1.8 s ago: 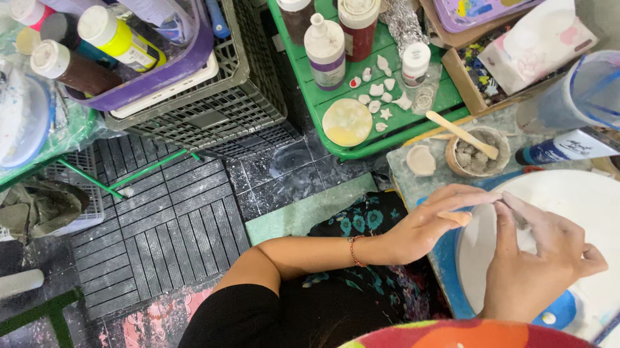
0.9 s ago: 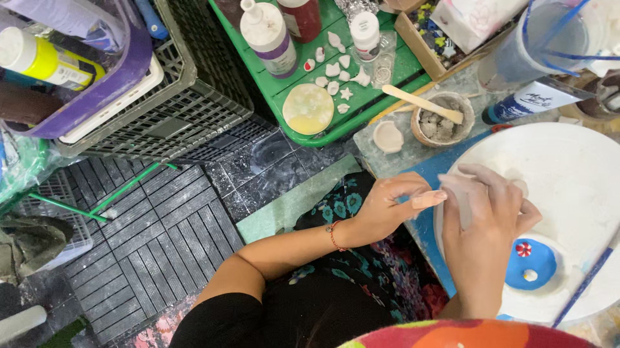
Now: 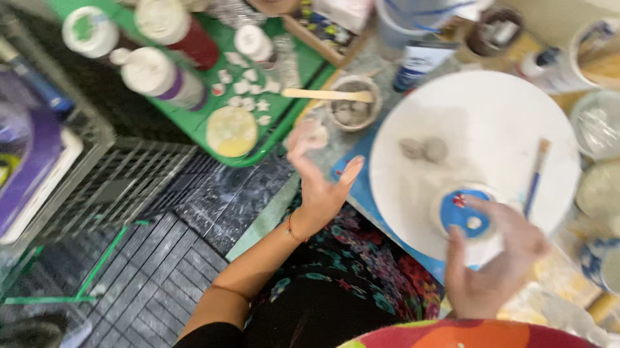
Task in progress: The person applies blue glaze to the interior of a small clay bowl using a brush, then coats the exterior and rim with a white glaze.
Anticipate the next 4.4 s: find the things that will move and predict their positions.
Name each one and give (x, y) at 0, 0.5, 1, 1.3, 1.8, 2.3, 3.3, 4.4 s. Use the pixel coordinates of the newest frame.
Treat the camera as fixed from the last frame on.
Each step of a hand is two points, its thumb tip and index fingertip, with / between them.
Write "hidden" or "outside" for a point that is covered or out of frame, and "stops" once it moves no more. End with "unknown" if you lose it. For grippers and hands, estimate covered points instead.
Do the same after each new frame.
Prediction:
small white clay bowl with blue interior: (465, 214) (465, 214) (494, 228) (534, 260) (566, 291) (504, 236) (468, 217) (468, 217)
left hand: (363, 160)/(321, 137) (426, 235)/(425, 200) (443, 238)/(448, 193) (507, 247)/(515, 195) (580, 285)/(581, 230) (512, 238)/(497, 178) (477, 248)/(449, 251) (92, 200)/(94, 160)
right hand: (444, 228)/(478, 205) (440, 251)/(535, 223) (457, 243)/(556, 229) (486, 261)/outside (519, 312)/outside (474, 245)/(587, 253) (462, 254)/(533, 225) (122, 140)/(109, 131)

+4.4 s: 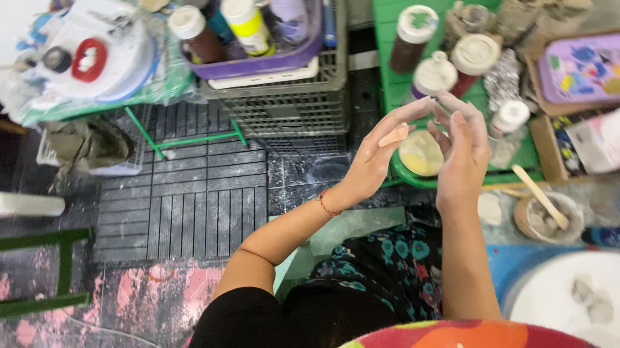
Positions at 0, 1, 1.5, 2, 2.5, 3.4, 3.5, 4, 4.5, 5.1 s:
left hand: (405, 131)/(423, 108) (403, 146)/(424, 117) (512, 146)/(555, 133) (616, 243)/outside outside outside outside unknown
right hand: (463, 116)/(448, 100) (549, 111)/(527, 105) outside outside outside outside outside outside outside outside

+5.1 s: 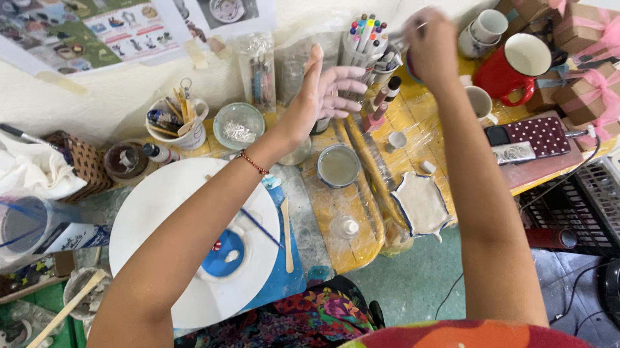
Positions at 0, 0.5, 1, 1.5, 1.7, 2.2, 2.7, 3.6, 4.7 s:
left hand: (311, 52)/(363, 72) (321, 34)/(365, 49) (323, 32)/(366, 45) (361, 64)/(375, 44) (357, 57)/(372, 42) (347, 41)/(350, 18) (338, 32)/(363, 36) (341, 37)/(351, 21) (332, 38)/(340, 22)
right hand: (415, 20)/(417, 23) (388, 49)/(392, 39) (397, 43)/(401, 43) (406, 56)/(409, 50) (404, 56)/(411, 48) (391, 60)/(398, 48) (395, 52)/(399, 33) (389, 59)/(389, 43) (413, 46)/(401, 27)

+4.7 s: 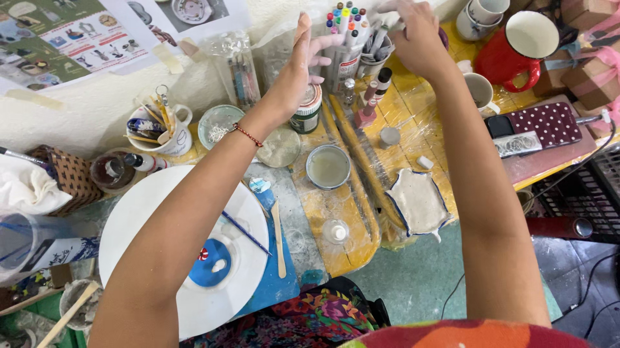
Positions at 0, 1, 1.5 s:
left hand: (300, 30)/(314, 11) (130, 109)/(224, 91) (211, 196)/(206, 154)
right hand: (396, 32)/(382, 12) (349, 38)/(343, 21) (344, 98)/(338, 64)

